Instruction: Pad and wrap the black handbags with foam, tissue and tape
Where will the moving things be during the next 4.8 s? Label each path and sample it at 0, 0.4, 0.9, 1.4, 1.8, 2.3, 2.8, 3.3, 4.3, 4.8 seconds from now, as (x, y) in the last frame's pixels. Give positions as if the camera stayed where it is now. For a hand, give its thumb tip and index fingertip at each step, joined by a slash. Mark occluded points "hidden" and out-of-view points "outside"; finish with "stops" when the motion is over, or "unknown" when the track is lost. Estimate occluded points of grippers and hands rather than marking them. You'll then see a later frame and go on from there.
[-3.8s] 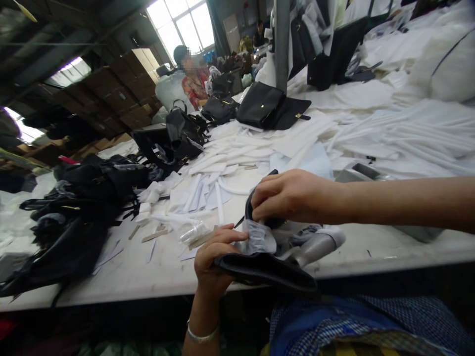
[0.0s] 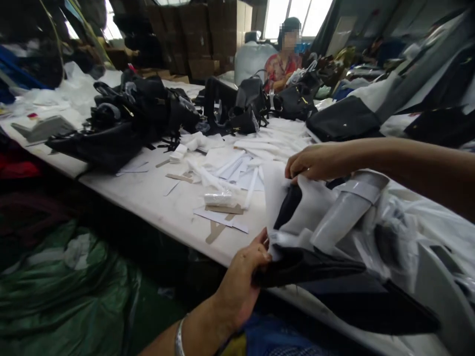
black handbag wrapped in white foam with coiled straps: (341, 247) (297, 237) (283, 230) (279, 226) (277, 227) (276, 227) (287, 236) (282, 227) (286, 228) (289, 228)
left hand: (271, 254)/(272, 263) (254, 258)/(255, 250) (259, 260)/(262, 261) (260, 253)/(266, 259) (255, 253)/(259, 259) (255, 244)/(263, 244) unknown
right hand: (298, 179)/(291, 185) (279, 197)/(268, 204) (269, 203)/(267, 207) (274, 202)/(271, 204) (275, 202)/(271, 205) (276, 201)/(272, 206) (273, 203)/(270, 207) (275, 203)/(269, 206) (261, 212)/(259, 212) (264, 205)/(265, 204)

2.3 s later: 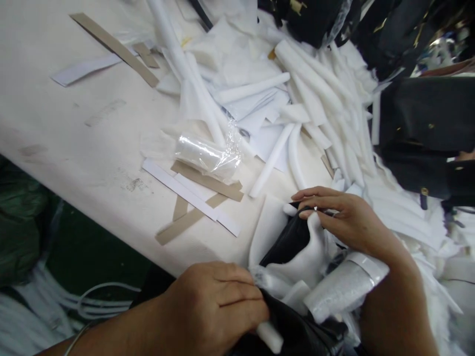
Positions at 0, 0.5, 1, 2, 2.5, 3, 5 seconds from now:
black handbag wrapped in white foam with coiled straps: (308, 285) (312, 299) (327, 304) (321, 291) (322, 287) (330, 280) (325, 326)
right hand: (308, 212)/(296, 215) (302, 214)/(293, 217) (304, 214)/(289, 211) (273, 216)/(266, 211) (279, 201)/(278, 196) (314, 198)/(299, 195) (357, 311)/(354, 286)

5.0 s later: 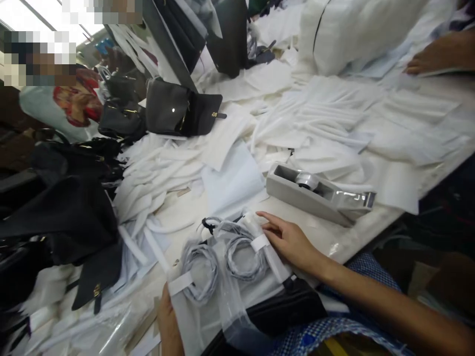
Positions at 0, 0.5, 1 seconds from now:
right hand: (261, 230)/(255, 213) (259, 226)/(252, 214) (289, 239)/(277, 232)

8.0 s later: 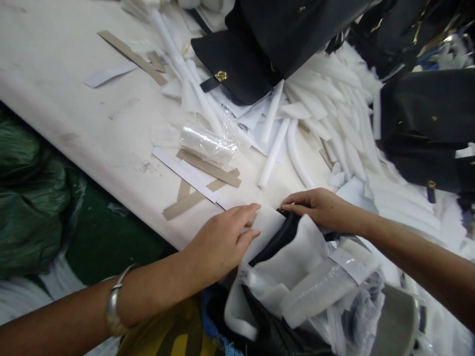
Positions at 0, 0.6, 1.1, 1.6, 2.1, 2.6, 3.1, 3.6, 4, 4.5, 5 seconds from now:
black handbag wrapped in white foam with coiled straps: (306, 287) (309, 289) (305, 287) (308, 287) (325, 303) (337, 331) (320, 327) (319, 320) (303, 313) (287, 295) (318, 315)
left hand: (254, 231)/(261, 208) (281, 225)/(283, 227) (284, 222)/(281, 215) (280, 221)/(284, 224) (259, 345)/(260, 339) outside/(258, 284) unknown
right hand: (283, 207)/(280, 213) (286, 208)/(272, 206) (297, 206)/(283, 201) (292, 224)/(287, 224) (292, 224)/(282, 222) (445, 291)/(397, 266) outside/(356, 340) outside outside outside/(321, 353) outside/(356, 353)

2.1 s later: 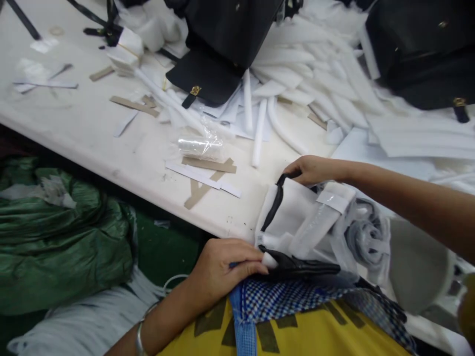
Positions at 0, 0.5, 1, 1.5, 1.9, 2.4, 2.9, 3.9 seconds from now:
black handbag wrapped in white foam with coiled straps: (321, 237) (342, 260) (330, 262) (330, 258) (317, 257) (303, 248) (328, 255) (318, 243)
left hand: (265, 268)/(268, 267) (275, 287)/(265, 237) unknown
right hand: (288, 188)/(282, 190) (434, 200)/(396, 195) (378, 332)/(380, 274) (355, 309)/(372, 291) (349, 318)/(372, 292) (346, 304)/(348, 290) (394, 322)/(380, 283) (342, 247)/(339, 228)

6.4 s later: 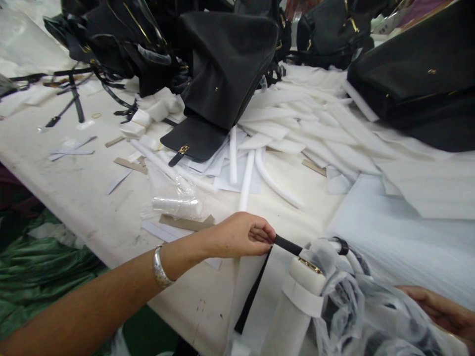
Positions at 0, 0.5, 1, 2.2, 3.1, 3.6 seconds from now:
black handbag wrapped in white foam with coiled straps: (327, 311) (338, 326) outside (315, 351) outside outside
left hand: (273, 252)/(278, 244) (258, 240)/(262, 233) (267, 260)/(265, 249) (261, 297)/(252, 271) (260, 321)/(288, 333) outside

